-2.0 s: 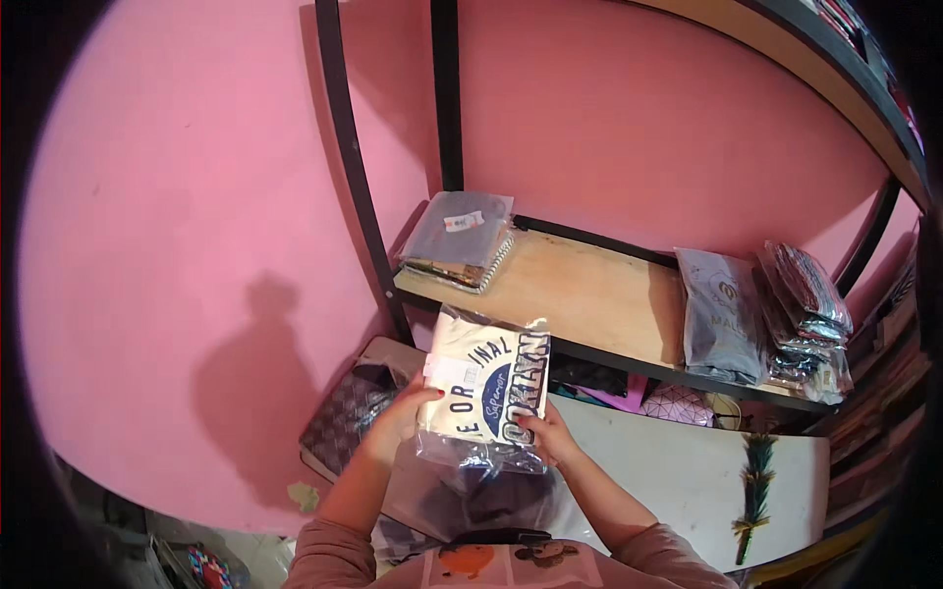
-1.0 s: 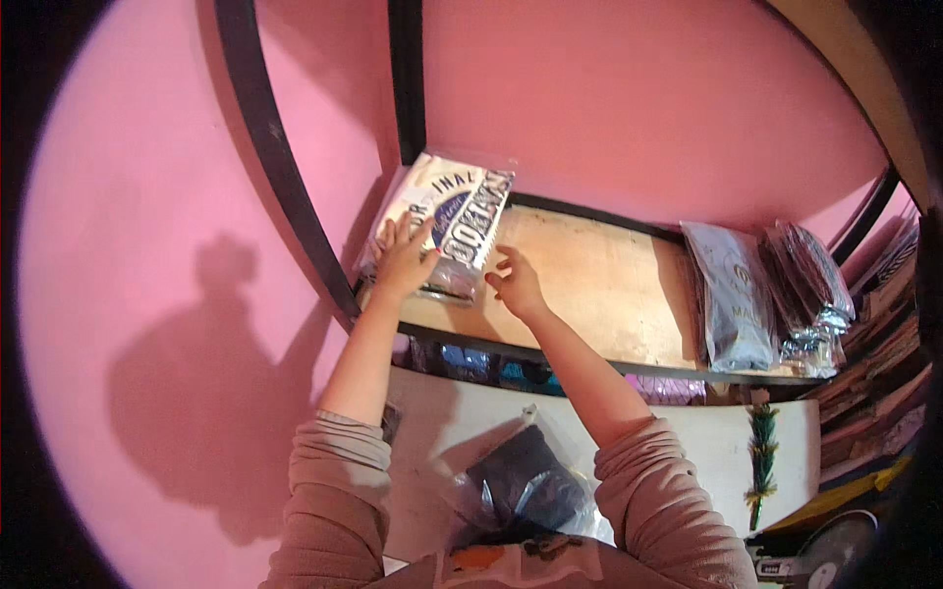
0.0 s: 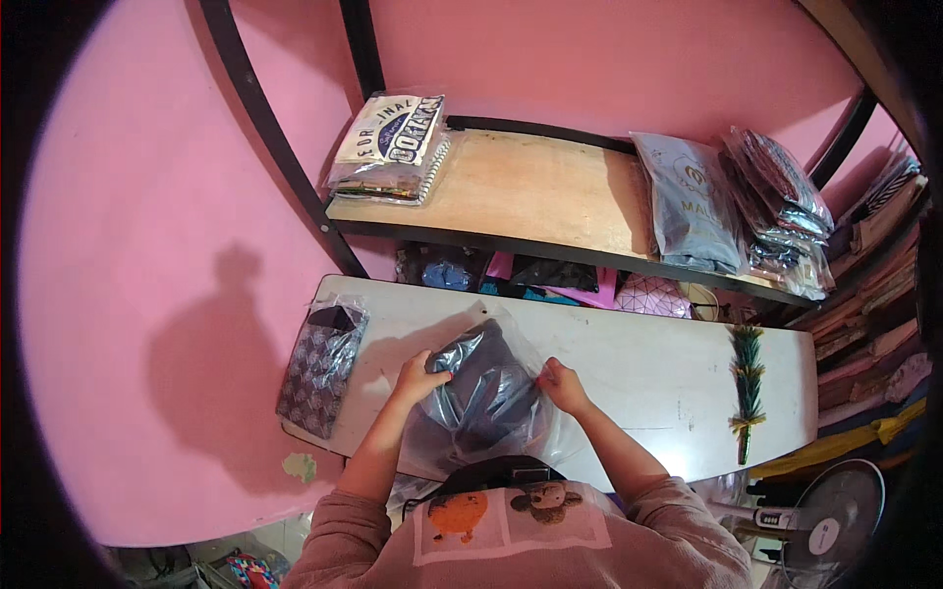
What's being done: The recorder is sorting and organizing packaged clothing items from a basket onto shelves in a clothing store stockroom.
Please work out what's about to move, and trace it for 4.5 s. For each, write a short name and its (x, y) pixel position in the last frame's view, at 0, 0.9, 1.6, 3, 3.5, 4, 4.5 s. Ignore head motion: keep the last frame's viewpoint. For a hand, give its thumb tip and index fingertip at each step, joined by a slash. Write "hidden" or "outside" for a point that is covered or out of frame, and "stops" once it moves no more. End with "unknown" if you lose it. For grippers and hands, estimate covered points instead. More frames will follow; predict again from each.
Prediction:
translucent bag with gold logo: (486, 387) (633, 395) (630, 396) (647, 403) (650, 400) (631, 399) (511, 413)
black sparkly top: hidden hidden hidden (652, 404) (652, 404) (626, 398) (718, 410)
plain black folded garment: (485, 384) (621, 400) (621, 401) hidden hidden hidden (681, 427)
left hand: (449, 377)/(434, 359) (603, 421)/(588, 390) (586, 400)/(559, 389) (618, 445)/(618, 410) (567, 418)/(556, 405) (559, 417)/(560, 411) (443, 445)/(435, 435)
right hand: (539, 378)/(546, 371) (668, 426)/(688, 407) (677, 407)/(691, 390) (683, 439)/(694, 428) (702, 417)/(695, 413) (639, 412)/(644, 401) (715, 419)/(725, 411)

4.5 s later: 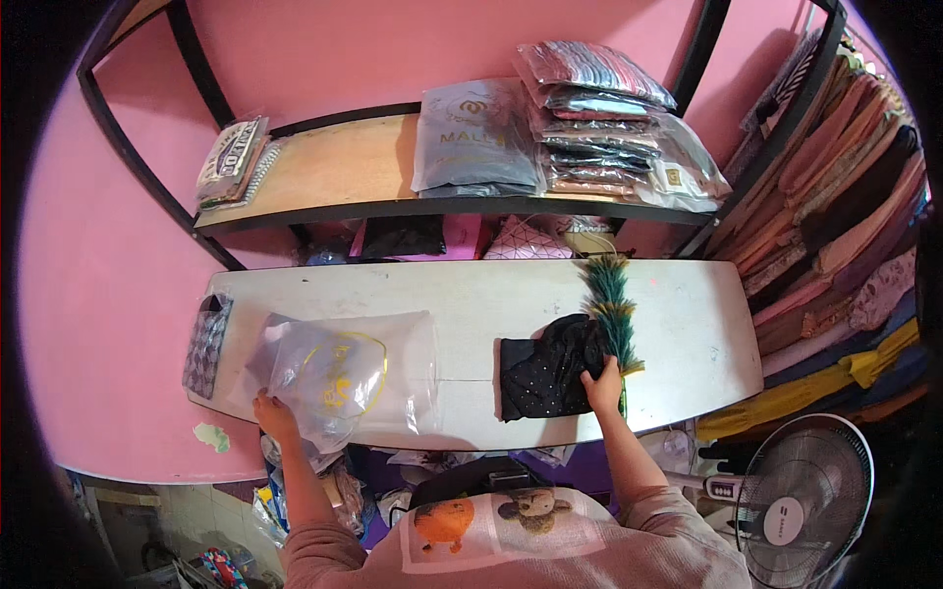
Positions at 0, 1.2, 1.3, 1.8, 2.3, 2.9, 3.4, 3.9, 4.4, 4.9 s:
translucent bag with gold logo: (351, 375) (349, 369) (348, 368) (349, 369) (355, 366) (359, 365) (324, 404) stops
black sparkly top: (567, 361) (536, 292) (537, 290) (597, 334) (535, 351) (535, 356) (573, 325) (548, 372) (533, 350) (421, 359)
plain black folded garment: (523, 383) (548, 392) stops
left hand: (273, 398)/(267, 389) (439, 376)/(427, 352) (439, 355)/(430, 338) (451, 360)/(435, 337) (431, 360)/(420, 339) (429, 364)/(423, 345) (469, 350)/(475, 345) (525, 354)/(529, 331) (507, 306)/(510, 292) (389, 285)/(391, 236)
right hand: (582, 373)/(598, 363) (564, 267)/(553, 253) (566, 246)/(555, 226) (693, 307)/(685, 292) (539, 357)/(551, 336) (571, 352)/(575, 353) (575, 324)/(577, 310) (577, 371)/(564, 345) (556, 338)/(573, 319) (521, 362)/(501, 337)

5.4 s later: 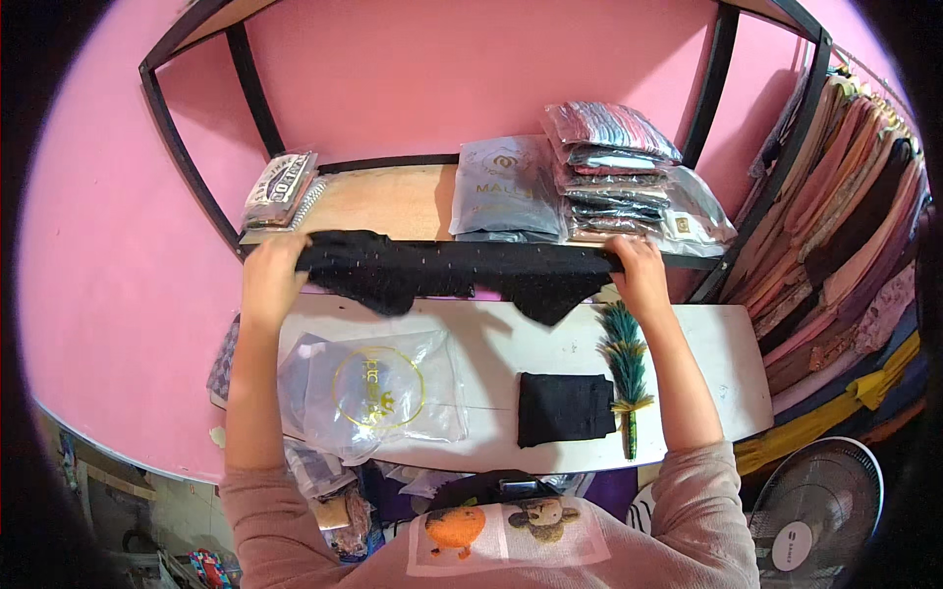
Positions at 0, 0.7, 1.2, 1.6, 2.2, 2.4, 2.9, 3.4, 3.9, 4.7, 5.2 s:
black sparkly top: (457, 269) (494, 400) (470, 366) (479, 345) (498, 386) (503, 385) (503, 393) (502, 403) (497, 404) (455, 397) (453, 403)
left hand: (301, 272)/(304, 250) (393, 477)/(389, 465) (340, 367)/(344, 349) (333, 415)/(326, 400) (400, 404)/(398, 396) (403, 401)/(397, 384) (423, 342)/(409, 329) (395, 378)/(400, 372) (447, 414)/(438, 384) (400, 415)/(392, 387) (399, 425)/(392, 398)
right hand: (610, 277)/(607, 256) (597, 452)/(598, 441) (614, 356)/(616, 351) (640, 379)/(640, 370) (601, 414)/(603, 401) (604, 401)/(610, 382) (555, 355)/(551, 337) (598, 387)/(601, 381) (589, 394)/(609, 389) (497, 379)/(508, 373) (491, 399)/(506, 398)

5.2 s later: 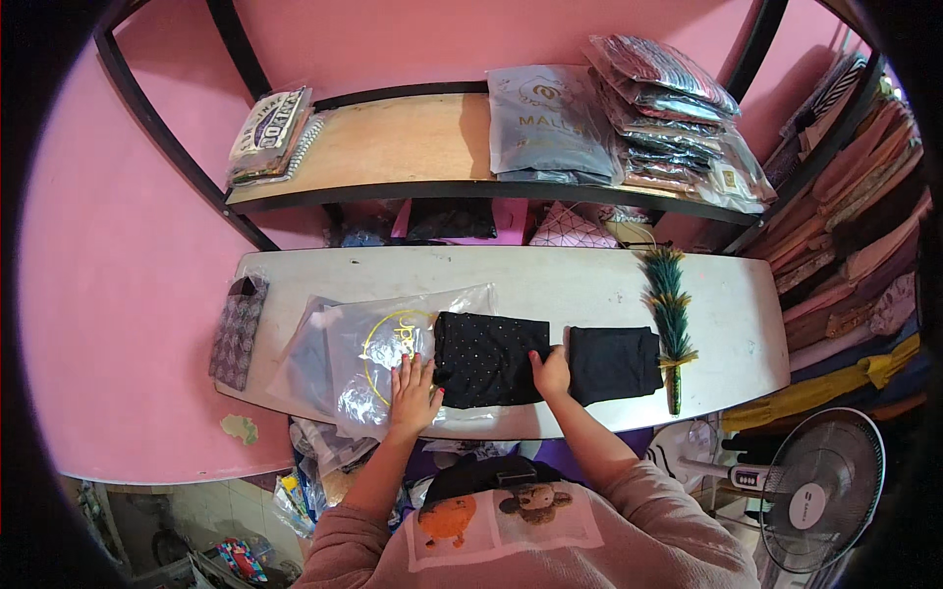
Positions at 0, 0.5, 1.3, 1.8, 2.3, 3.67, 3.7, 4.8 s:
translucent bag with gold logo: (398, 358) (398, 358) (398, 358) (398, 358) (426, 360) (525, 318) (528, 320) (517, 336)
black sparkly top: (491, 359) (677, 340) (621, 365) (637, 373) (622, 350) (570, 312) (573, 317) (591, 332)
plain black folded garment: (614, 364) (614, 364) (614, 364) (667, 386) (654, 395) hidden hidden hidden
green feather duster: (669, 324) (669, 324) (669, 324) (669, 324) (669, 324) (669, 324) (669, 324) (500, 393)
left hand: (438, 392)/(427, 362) (437, 390)/(424, 359) (555, 419)/(568, 388) (568, 391)/(569, 373) (497, 353)/(492, 348) (582, 392)/(598, 374) (572, 396)/(587, 378) (513, 446)/(508, 415)
right hand: (532, 353)/(547, 351) (673, 311)/(667, 300) (608, 360)/(604, 325) (607, 416)/(614, 358) (609, 386)/(614, 349) (527, 333)/(547, 298) (530, 349)/(545, 313) (560, 416)/(545, 389)

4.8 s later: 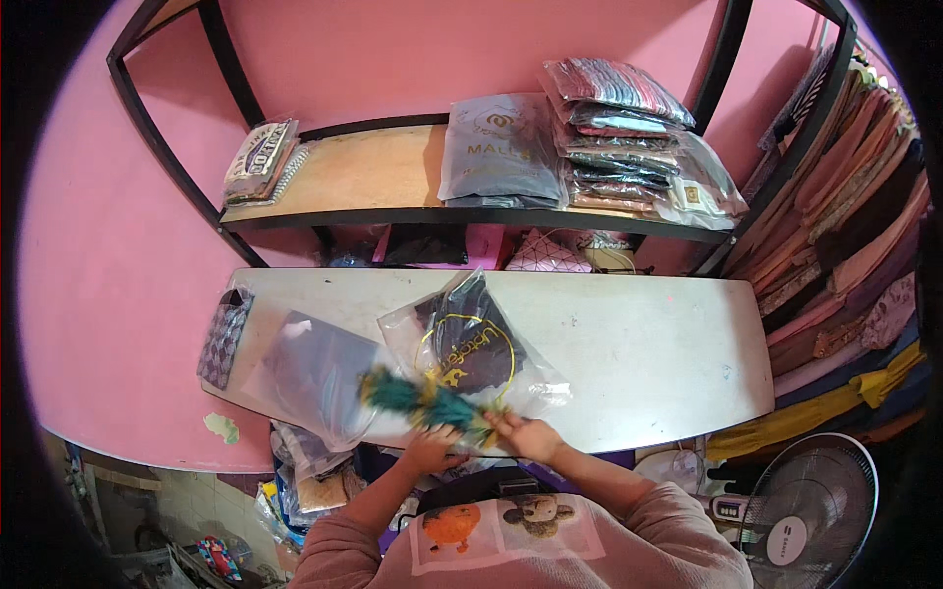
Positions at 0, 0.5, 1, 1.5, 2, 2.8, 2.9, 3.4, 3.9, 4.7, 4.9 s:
translucent bag with gold logo: (469, 355) (469, 355) (502, 354) (506, 361) (463, 358) (302, 252) (308, 229) (412, 144) (402, 170) (400, 162) (400, 162)
black sparkly top: (467, 339) (467, 339) (467, 339) (502, 357) (437, 377) (258, 252) (266, 228) (390, 146) (391, 172) (400, 168) (400, 168)
blue garment in frosted bag: (317, 374) (317, 374) (317, 374) (317, 374) (317, 374) (317, 374) (317, 374) (317, 374) (317, 374) (334, 372) (337, 371)
green feather duster: (439, 406) (631, 344) stops
left hand: (463, 463)/(462, 433) (447, 463)/(463, 443) (542, 422)/(546, 420) (489, 346)/(485, 311) (444, 383)/(448, 362) (277, 267)/(279, 255) (282, 240)/(283, 228) (376, 160)/(371, 148) (385, 196)/(364, 174) (285, 379)/(276, 373) (297, 381)/(287, 377)
right hand: (510, 436)/(494, 409) (621, 396)/(641, 372) (554, 422)/(550, 418) (521, 447)/(511, 442) (481, 405)/(487, 374) (320, 279)/(329, 253) (327, 255)/(333, 230) (432, 155)/(448, 135) (444, 192)/(451, 165) (379, 237)/(380, 212) (380, 357)/(394, 321)

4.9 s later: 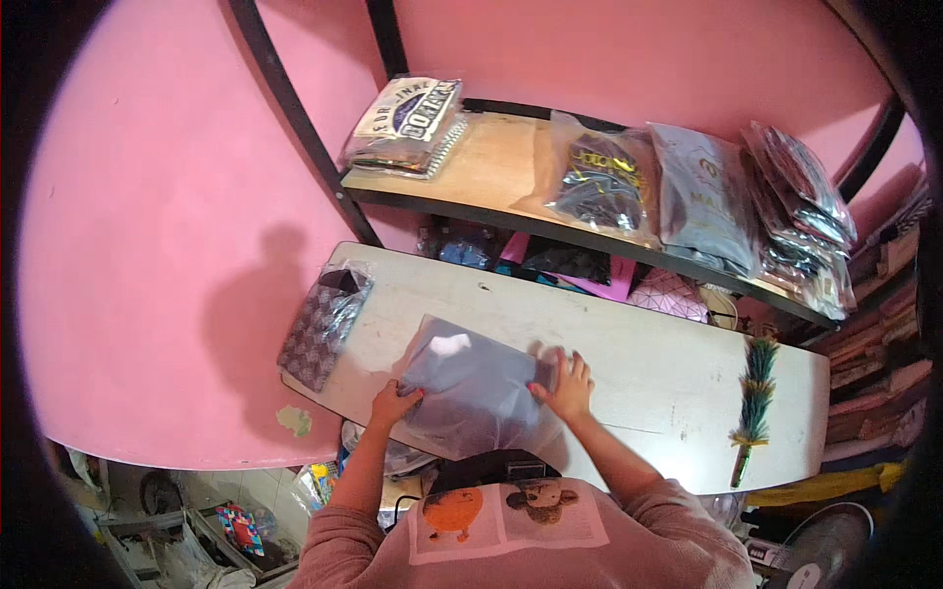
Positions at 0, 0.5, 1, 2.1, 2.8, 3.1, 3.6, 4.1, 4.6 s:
blue garment in frosted bag: (474, 390) (586, 390) (617, 400) (625, 397) (685, 411) (661, 423) (614, 407) (609, 400) (610, 397)
green feather duster: (753, 406) (753, 406) (753, 406) (753, 406) (753, 406) (753, 406) (662, 384) (691, 375) (623, 402)
left hand: (418, 394)/(398, 383) (537, 405)/(526, 381) (532, 443)/(529, 431) (660, 478)/(656, 478) (719, 298)/(708, 292) (671, 366)/(670, 333) (577, 429)/(561, 399) (573, 430)/(541, 396) (568, 428)/(540, 396)
right hand: (534, 384)/(558, 348) (667, 396)/(662, 394) (684, 455)/(686, 443) (669, 470)/(668, 464) (709, 452)/(709, 449) (718, 442)/(736, 429) (673, 456)/(676, 438) (688, 432)/(695, 407) (656, 459)/(652, 434)

